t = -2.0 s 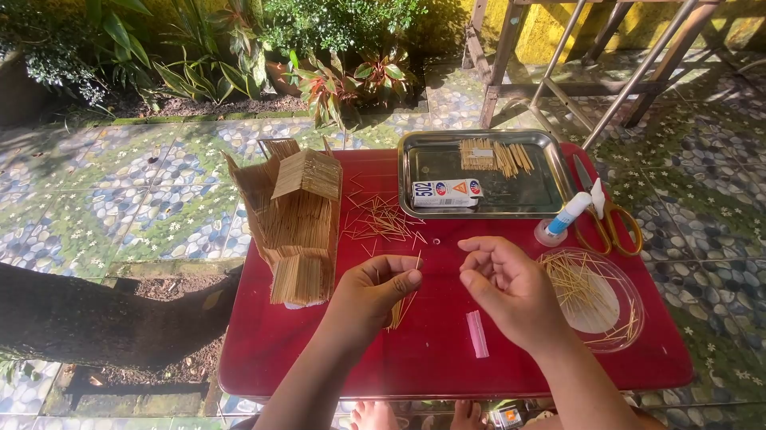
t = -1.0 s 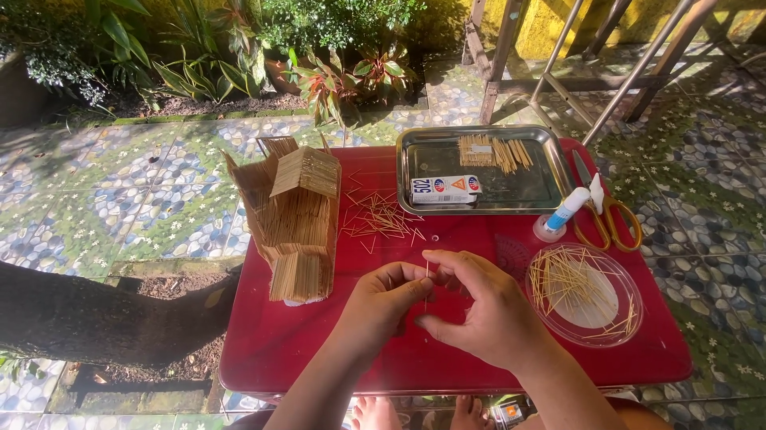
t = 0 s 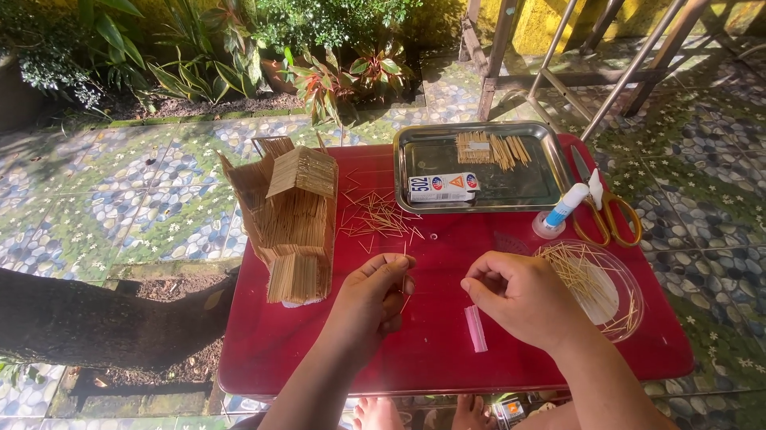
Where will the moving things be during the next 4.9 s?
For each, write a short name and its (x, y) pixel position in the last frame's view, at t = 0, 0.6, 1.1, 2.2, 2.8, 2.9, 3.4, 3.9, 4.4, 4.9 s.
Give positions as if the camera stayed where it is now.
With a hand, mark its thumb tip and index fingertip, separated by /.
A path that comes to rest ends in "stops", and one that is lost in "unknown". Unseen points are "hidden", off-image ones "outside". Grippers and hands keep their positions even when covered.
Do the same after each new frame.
small pink folded sandpaper strip: (475, 328) (471, 324) (473, 266) (468, 250) (466, 253) (469, 252) (447, 288) (458, 269) (463, 252) (458, 272)
wooden toothpick: (406, 259) (406, 258) (409, 255) (437, 278) (441, 285) (438, 279) (440, 285) (433, 280) (443, 289) (436, 284)
left hand: (405, 260)/(410, 265) (411, 266)/(412, 262) (412, 265)/(408, 274) (436, 293)/(430, 293) (442, 301)/(436, 303) (437, 293)/(435, 298) (438, 305)/(423, 313) (433, 288)/(433, 299) (439, 303)/(439, 310) (427, 284)/(424, 290)
right hand: (467, 287)/(467, 288) (475, 337)/(489, 341) (482, 274)/(472, 281) (471, 259)/(467, 273) (470, 265)/(467, 278) (475, 263)/(472, 276) (454, 292)/(452, 304) (465, 278)/(462, 292) (470, 262)/(466, 274) (465, 281)/(443, 279)

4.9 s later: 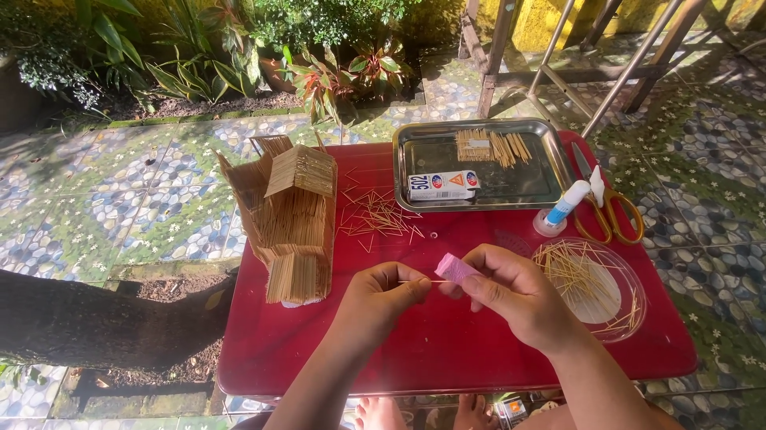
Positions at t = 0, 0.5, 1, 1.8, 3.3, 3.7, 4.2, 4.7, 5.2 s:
small pink folded sandpaper strip: (457, 270) (446, 283) (444, 279) (448, 272) (469, 244) (446, 278) (506, 269) (476, 301) (474, 304)
wooden toothpick: (436, 282) (420, 269) (433, 267) (437, 288) (436, 280) (437, 284) (428, 279) (432, 284) (437, 292)
left hand: (427, 282)/(424, 288) (425, 280)/(420, 288) (435, 292)/(435, 284) (440, 303)/(436, 302) (438, 300)/(433, 298) (437, 300)/(435, 303) (432, 289)/(432, 295) (436, 296)/(437, 296) (441, 291)/(427, 297)
right hand: (465, 278)/(443, 276) (452, 290)/(432, 295) (453, 289)/(444, 295) (456, 280)/(451, 288) (475, 254)/(472, 271) (453, 285)/(447, 294) (498, 282)/(498, 276) (431, 327)/(438, 249) (431, 330)/(432, 260)

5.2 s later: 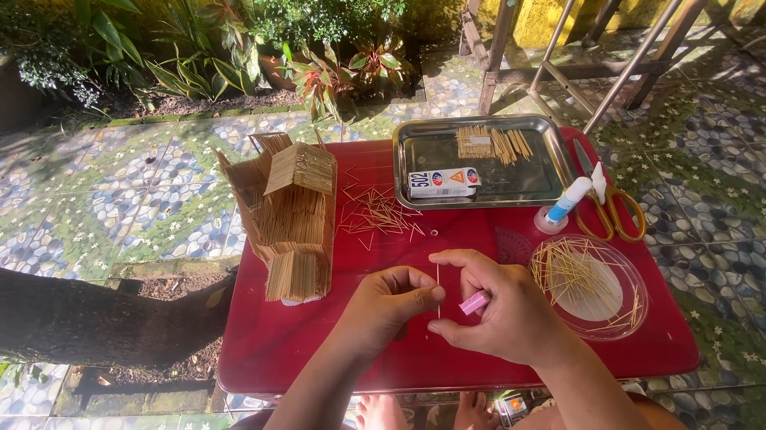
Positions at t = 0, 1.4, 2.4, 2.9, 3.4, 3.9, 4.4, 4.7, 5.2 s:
small pink folded sandpaper strip: (475, 302) (469, 305) (422, 334) (428, 327) (431, 324) (478, 286) (485, 277) stops
wooden toothpick: (438, 290) (436, 292) hidden hidden hidden hidden (424, 280) (436, 290) (425, 278)
left hand: (442, 290)/(428, 296) (441, 289)/(436, 290) (371, 297)/(370, 294) (381, 293)/(377, 289) (387, 291)/(380, 287) (375, 286)/(400, 282) (433, 290)/(429, 277) (448, 302)/(435, 298) (426, 280)/(437, 282)
right hand: (432, 328)/(433, 258) (429, 330)/(433, 266) (422, 331)/(404, 304) (427, 325)/(405, 296) (435, 316)/(413, 297) (463, 293)/(445, 265) (448, 282)/(438, 274) (444, 283)/(442, 291) (447, 284)/(437, 265)

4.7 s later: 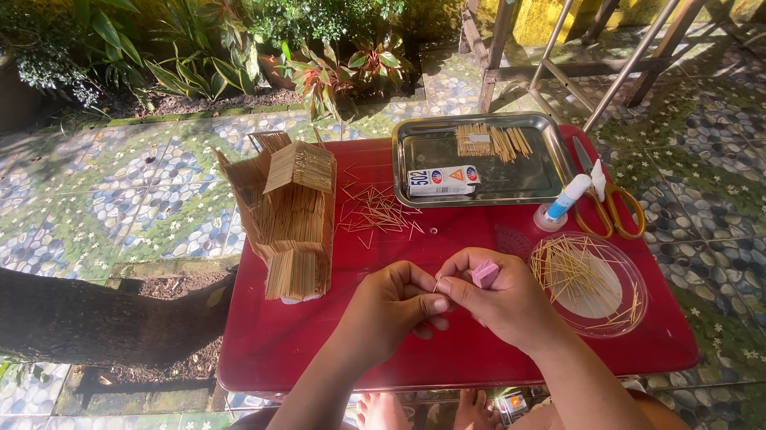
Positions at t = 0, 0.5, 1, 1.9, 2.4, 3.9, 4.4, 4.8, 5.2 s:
small pink folded sandpaper strip: (485, 274) (482, 276) (471, 270) (464, 248) (462, 249) (446, 275) (445, 283) (462, 247) (454, 252)
wooden toothpick: (434, 288) (424, 275) (434, 277) (435, 274) (436, 277) (419, 265) (437, 271) (435, 272) (439, 279)
left hand: (447, 299)/(434, 296) (424, 277)/(435, 279) (436, 287)/(438, 282) (437, 288)/(428, 294) (435, 290)/(434, 302) (428, 279)/(422, 289) (444, 297)/(431, 307) (437, 290)/(434, 298) (436, 295)/(436, 310)
right hand: (443, 281)/(441, 288) (446, 282)/(436, 263) (458, 288)/(451, 268) (465, 260)/(459, 270) (466, 258)/(461, 269) (450, 279)/(434, 286) (448, 289)/(441, 297) (468, 256)/(462, 265) (460, 260)/(460, 275)

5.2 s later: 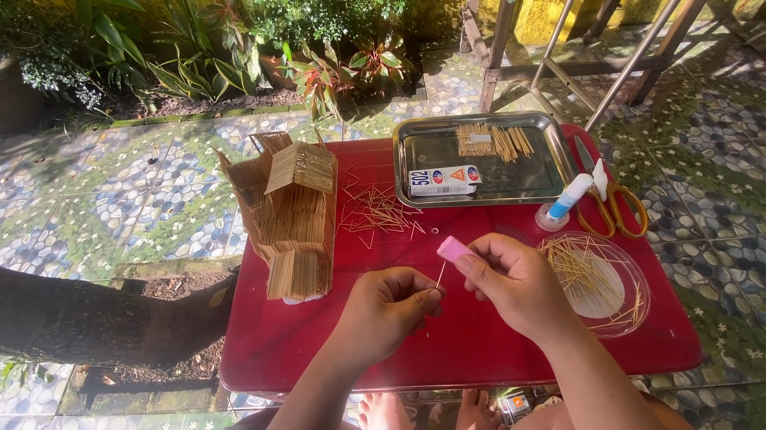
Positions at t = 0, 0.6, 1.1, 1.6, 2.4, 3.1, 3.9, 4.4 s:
small pink folded sandpaper strip: (455, 251) (458, 245) (468, 248) (461, 291) (463, 292) (470, 292) (479, 281) (546, 247)
left hand: (437, 294)/(437, 309) (427, 289)/(440, 303) (426, 290)/(439, 304) (429, 287)/(438, 296) (432, 286)/(429, 296) (430, 284)/(424, 295) (371, 234)/(383, 230) (389, 257)/(402, 248)
right hand: (461, 259)/(461, 274) (463, 254)/(461, 265) (464, 260)/(459, 253) (423, 326)/(424, 250) (429, 324)/(432, 262) (437, 308)/(438, 274) (454, 281)/(450, 275) (529, 257)/(525, 252)

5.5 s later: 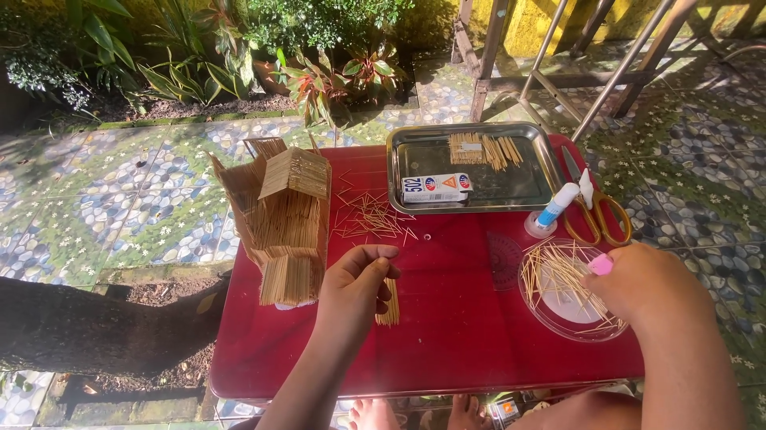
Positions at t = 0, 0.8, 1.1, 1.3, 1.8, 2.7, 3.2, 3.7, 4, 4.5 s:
small pink folded sandpaper strip: (601, 264) (583, 246) (627, 248) (633, 254) (636, 255) (486, 274) (466, 272) (433, 270) (430, 279) (426, 279)
wooden toothpick: hidden hidden hidden hidden hidden (437, 284) (429, 271) (420, 263) (426, 271) (423, 270)
left hand: (381, 263)/(396, 257) (464, 277)/(472, 268) (515, 231)/(524, 241) (517, 239)/(524, 240) (523, 240)/(529, 245) (421, 313)/(411, 321) (424, 285)/(418, 288) (415, 281)/(417, 284) (419, 290)/(416, 297) (417, 290)/(414, 298)
right hand: (587, 275)/(604, 305) (585, 246)/(585, 268) (624, 265)/(627, 277) (624, 272)/(636, 288) (632, 274)/(640, 293) (453, 286)/(440, 287) (430, 274)/(430, 291) (437, 277)/(424, 278) (431, 281)/(426, 290) (427, 282)/(427, 294)

